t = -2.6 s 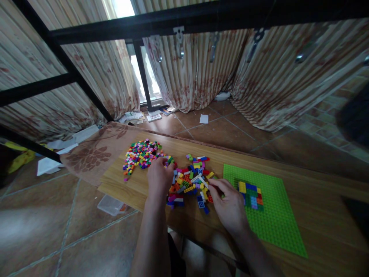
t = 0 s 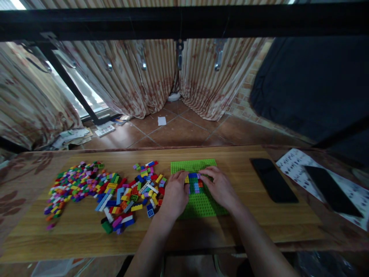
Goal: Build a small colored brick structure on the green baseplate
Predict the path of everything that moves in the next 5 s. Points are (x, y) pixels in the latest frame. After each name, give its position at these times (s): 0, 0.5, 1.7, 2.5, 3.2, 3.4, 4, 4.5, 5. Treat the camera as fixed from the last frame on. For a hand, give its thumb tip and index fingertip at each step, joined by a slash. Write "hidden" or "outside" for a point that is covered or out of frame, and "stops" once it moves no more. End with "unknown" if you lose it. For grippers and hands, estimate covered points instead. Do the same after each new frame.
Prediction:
left hand: (186, 185)/(191, 174) (186, 185)/(191, 174) (187, 186)/(192, 174) (153, 173)/(155, 167) (114, 182)/(112, 177) (119, 181)/(116, 176) (131, 179)/(134, 174) (170, 183)/(172, 176) (176, 183)/(175, 178)
right hand: (200, 175)/(197, 174) (201, 175)/(198, 175) (200, 176)/(197, 175) (209, 171)/(206, 170) (203, 173)/(201, 172) (203, 173)/(201, 172) (203, 173)/(200, 172) (209, 169)/(205, 167) (209, 172)/(205, 170)

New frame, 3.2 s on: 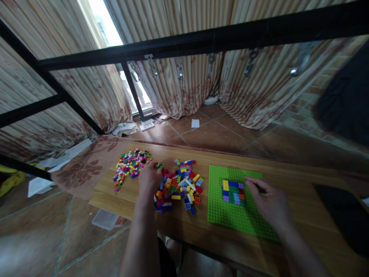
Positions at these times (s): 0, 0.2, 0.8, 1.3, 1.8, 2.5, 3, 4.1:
green brick: hidden hidden hidden (213, 179) (219, 181) (170, 170) stops
left hand: (160, 169)/(157, 164) (163, 169)/(160, 164) (175, 170)/(177, 166) (216, 181)/(216, 176) (221, 184)/(218, 178) (160, 175)/(163, 168) (163, 175)/(161, 168) (164, 174)/(162, 172)
right hand: (247, 182)/(243, 180) (247, 182)/(243, 180) (248, 182)/(242, 180) (258, 179)/(251, 176) (257, 182)/(250, 179) (249, 183)/(244, 180) (254, 181)/(248, 179) (254, 181)/(248, 178)

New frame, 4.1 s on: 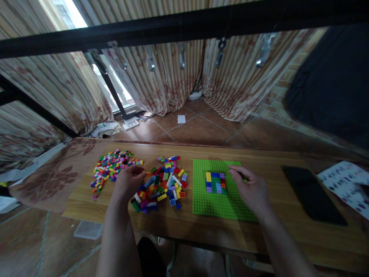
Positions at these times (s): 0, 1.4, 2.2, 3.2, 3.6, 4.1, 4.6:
left hand: (147, 174)/(145, 172) (228, 179)/(228, 190) (211, 178)/(207, 171) (209, 179)/(208, 172) stops
right hand: (232, 171)/(227, 169) (229, 189)/(225, 177) (224, 187)/(221, 175) (225, 179)/(223, 180) (224, 179)/(222, 181) (224, 181)/(223, 186) (235, 178)/(229, 176)

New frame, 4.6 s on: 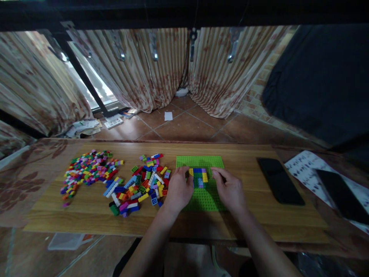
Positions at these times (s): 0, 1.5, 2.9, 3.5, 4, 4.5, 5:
left hand: (190, 177)/(190, 169) (190, 178)/(192, 170) (189, 178)/(196, 170) (188, 179)/(194, 170) (136, 172)/(138, 165) (129, 186)/(134, 180) (162, 175)/(166, 170)
right hand: (214, 172)/(209, 171) (205, 178)/(200, 168) (195, 192)/(189, 172) (196, 189)/(196, 169) (198, 182)/(202, 166) (205, 179)/(204, 169) (206, 177)/(203, 168)

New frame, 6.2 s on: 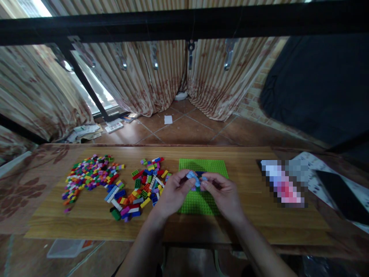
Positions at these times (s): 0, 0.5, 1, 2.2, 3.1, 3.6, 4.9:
long light blue brick: (193, 178) (191, 177) (184, 177) (182, 175) (180, 175) (182, 176) (199, 184)
small light blue brick: (204, 178) (207, 177) (222, 173) (208, 188) (207, 188) (207, 187) hidden
left hand: (200, 180)/(200, 183) (192, 176)/(195, 174) (192, 175)/(189, 173) (189, 177)/(188, 173) (186, 178)/(187, 174) (189, 178)/(190, 175) (197, 175)/(196, 177)
right hand: (202, 183)/(201, 179) (206, 182)/(205, 175) (219, 175)/(220, 170) (209, 191)/(205, 186) (207, 185)/(211, 184) (206, 184)/(210, 185) (198, 186)/(196, 182)

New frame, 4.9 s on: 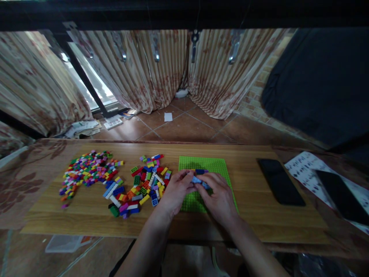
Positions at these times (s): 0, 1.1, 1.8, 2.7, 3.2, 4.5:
long light blue brick: (199, 182) (195, 183) (186, 185) (147, 185) (140, 186) (140, 186)
left hand: (197, 173)/(196, 175) (196, 175)/(196, 175) (191, 176)/(191, 175) (105, 188)/(111, 192) (111, 181)/(119, 180) (112, 181)/(115, 187)
right hand: (198, 184)/(195, 180) (196, 185)/(193, 182) (188, 187)/(186, 184) (153, 187)/(150, 183) (153, 191)/(153, 194) (119, 234)/(112, 219)

